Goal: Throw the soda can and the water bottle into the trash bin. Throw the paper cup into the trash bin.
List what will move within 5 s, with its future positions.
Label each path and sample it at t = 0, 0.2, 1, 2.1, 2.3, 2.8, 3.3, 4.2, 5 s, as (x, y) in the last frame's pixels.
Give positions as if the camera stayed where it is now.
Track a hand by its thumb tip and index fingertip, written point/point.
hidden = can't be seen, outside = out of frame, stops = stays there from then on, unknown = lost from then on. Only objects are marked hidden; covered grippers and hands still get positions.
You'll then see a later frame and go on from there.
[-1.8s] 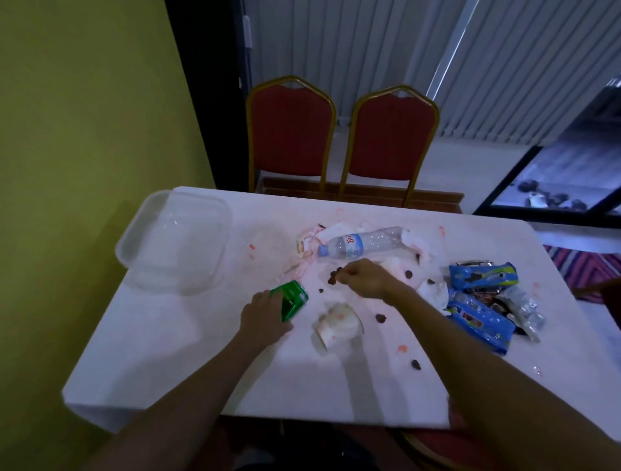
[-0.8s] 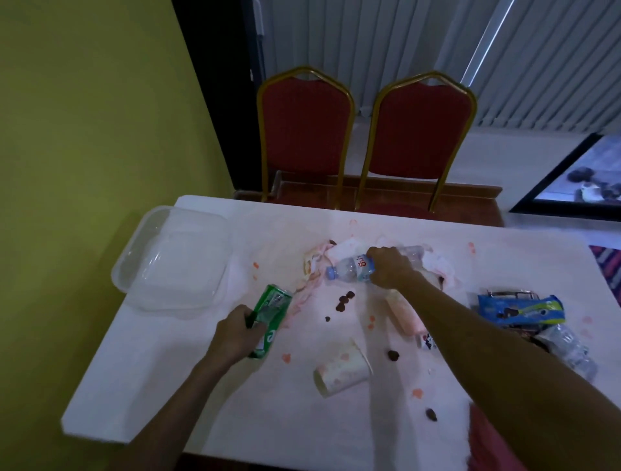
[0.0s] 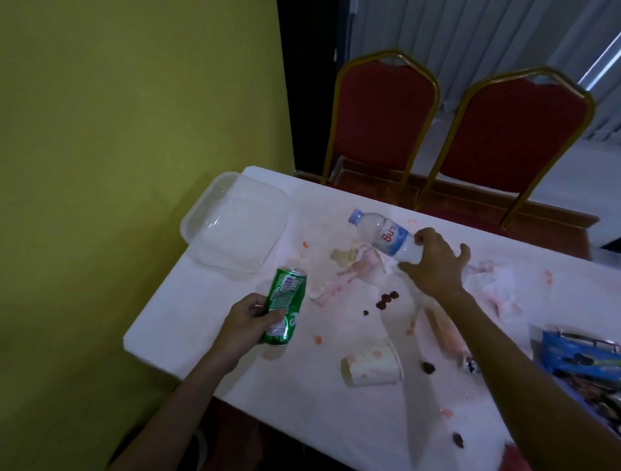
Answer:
green soda can: (284, 306) (281, 304) (171, 416) (153, 465) stops
clear plastic water bottle: (393, 238) (364, 221) (174, 404) (155, 466) stops
white paper cup: (372, 366) (372, 366) (372, 366) (372, 366) (372, 366) (372, 366) (372, 366) (381, 373) (261, 378)
pink-stained paper cup: (447, 330) (447, 330) (447, 330) (447, 330) (447, 330) (447, 330) (447, 330) (447, 327) (331, 368)
left hand: (282, 314)/(275, 313) (275, 316)/(268, 316) (110, 465)/(112, 467) outside outside outside/(141, 460) (253, 413)/(260, 401) (370, 408)/(367, 368) (268, 398)/(242, 371)
right hand: (399, 261)/(416, 241) (353, 257)/(378, 242) (100, 462)/(142, 430) outside outside (172, 453)/(176, 451) (290, 417)/(289, 405) (443, 334)/(464, 323) (319, 384)/(340, 373)

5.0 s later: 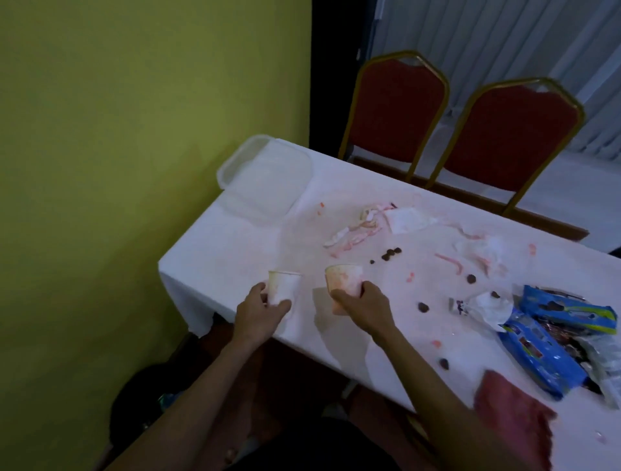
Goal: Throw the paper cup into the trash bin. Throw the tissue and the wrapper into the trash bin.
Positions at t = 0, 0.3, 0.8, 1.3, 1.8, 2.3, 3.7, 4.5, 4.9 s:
white paper cup: (282, 291) (184, 331) (83, 413) (113, 435) (123, 429) hidden hidden hidden hidden
pink-stained paper cup: (343, 286) (226, 317) (114, 384) (137, 410) (128, 402) hidden hidden hidden hidden
crumpled stained tissues: (490, 308) (490, 308) (490, 308) (490, 308) (490, 308) (490, 308) (490, 308) (485, 303) (471, 301)
left hand: (289, 302)/(266, 286) (188, 340)/(188, 335) (82, 418)/(94, 417) (116, 433)/(122, 439) (117, 427)/(109, 432) (101, 363)/(104, 358) (435, 329)/(438, 325) (435, 294)/(439, 292) (428, 281)/(429, 279)
right hand: (333, 294)/(350, 293) (207, 329)/(233, 317) (86, 409)/(121, 376) (124, 430)/(146, 408) (152, 402)/(158, 399) (124, 349)/(135, 359) (473, 337)/(467, 337) (460, 308)/(477, 302) (466, 306)/(469, 310)

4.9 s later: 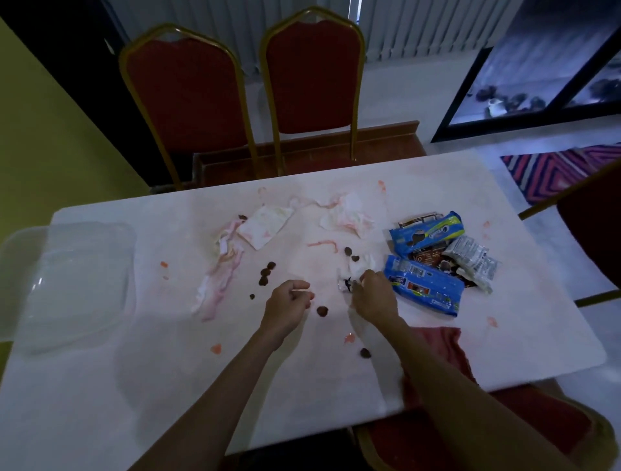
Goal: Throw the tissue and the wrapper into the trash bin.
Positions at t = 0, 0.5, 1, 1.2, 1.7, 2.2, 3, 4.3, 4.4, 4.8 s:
crumpled stained tissues: (360, 268) (328, 275) (280, 276) (278, 278) (285, 256) (264, 248) (234, 241) (195, 281) (191, 283) (213, 287)
small white wrapper: (346, 284) (321, 266) (270, 272) (266, 275) (274, 242) (250, 242) (229, 251) (154, 263) stops
crumpled pink-stained tissue: (347, 215) (347, 215) (347, 215) (347, 215) (347, 215) (347, 215) (269, 216) hidden hidden hidden
long pink-stained tissue: (219, 273) (219, 273) (219, 273) (219, 273) (219, 273) (219, 273) (237, 260) hidden hidden hidden
left hand: (309, 292)/(310, 287) (333, 264)/(332, 265) (278, 275)/(277, 268) (276, 277)/(275, 271) (276, 237)/(291, 248) (258, 242)/(262, 241) (232, 260)/(223, 244) (196, 259)/(205, 261) (194, 260)/(202, 264) (219, 263)/(211, 259)
right hand: (356, 284)/(360, 285) (329, 279)/(320, 276) (326, 246)/(329, 238) (320, 255)/(324, 252) (290, 243)/(287, 248) (315, 218)/(316, 211) (268, 223)/(269, 205) (239, 241)/(231, 238) (237, 238)/(232, 236) (231, 261)/(227, 264)

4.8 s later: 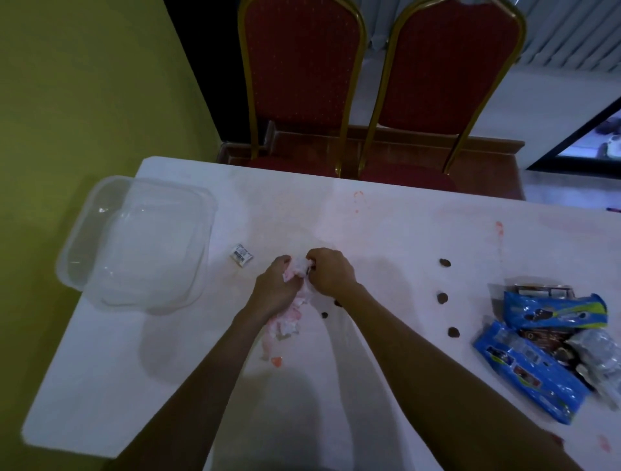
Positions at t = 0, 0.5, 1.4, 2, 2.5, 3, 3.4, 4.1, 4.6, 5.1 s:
crumpled stained tissues: (291, 296) (288, 294) (288, 284) (274, 275) (263, 277) (283, 290) (274, 299) (263, 335) (254, 375) outside
left hand: (304, 271)/(292, 260) (299, 276)/(301, 272) (294, 264)/(296, 262) (274, 252)/(276, 252) (260, 256)/(244, 257) (279, 281)/(269, 276) (276, 276)/(274, 271) (272, 328)/(278, 332) (265, 400)/(276, 404) outside
right hand: (312, 269)/(306, 269) (304, 267)/(301, 268) (310, 262)/(305, 261) (331, 265)/(328, 260) (322, 268)/(315, 260) (318, 279)/(314, 270) (291, 251)/(283, 268) (271, 324)/(269, 322) (257, 455)/(266, 405) outside

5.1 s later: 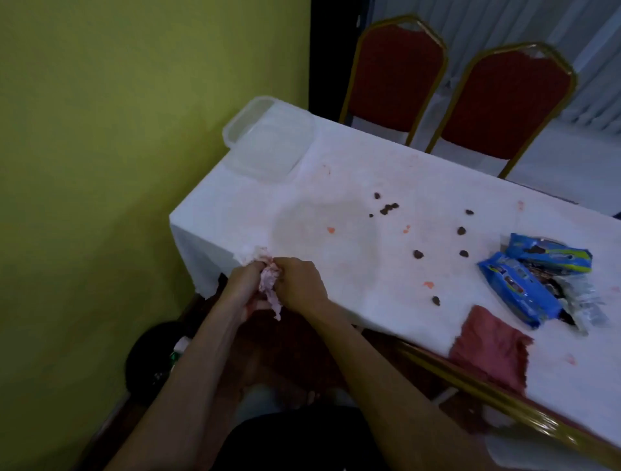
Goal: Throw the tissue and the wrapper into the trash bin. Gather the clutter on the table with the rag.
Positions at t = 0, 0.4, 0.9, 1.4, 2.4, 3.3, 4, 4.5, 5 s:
crumpled stained tissues: (266, 279) (164, 331) (104, 387) (148, 372) (178, 351) (178, 351) hidden hidden hidden
left hand: (267, 267)/(277, 276) (139, 335)/(149, 332) (69, 401)/(76, 395) (113, 377)/(112, 374) (118, 371)/(119, 357) (344, 275)/(348, 264) (402, 259)/(411, 253) (382, 252)/(389, 249) (389, 253)/(395, 251)
right hand: (276, 280)/(272, 279) (155, 340)/(151, 338) (72, 407)/(86, 399) (150, 370)/(152, 374) (142, 362)/(137, 361) (369, 265)/(368, 255) (438, 272)/(433, 264) (433, 272)/(429, 265) (427, 273)/(422, 267)

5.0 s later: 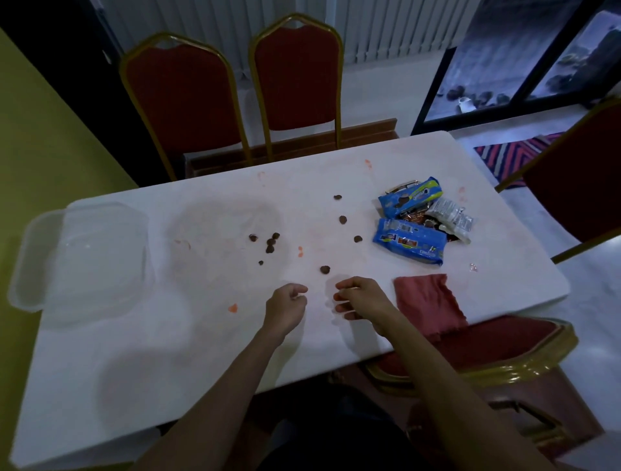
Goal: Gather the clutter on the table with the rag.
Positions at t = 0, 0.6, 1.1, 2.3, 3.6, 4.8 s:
red rag: (429, 304) (429, 304) (429, 304) (358, 282) (348, 219) (321, 206)
dark brown snack piece: (366, 301) (366, 301) (366, 301) (329, 295) (285, 280) (285, 280)
left hand: (300, 297)/(305, 288) (308, 292)/(313, 287) (308, 297)/(297, 279) (298, 296)/(288, 273) (238, 277)/(224, 259) (240, 280)/(223, 256)
right hand: (344, 294)/(336, 289) (338, 284)/(331, 279) (385, 273)/(382, 274) (350, 275)/(361, 265) (340, 226)/(351, 206) (319, 206)/(321, 197)

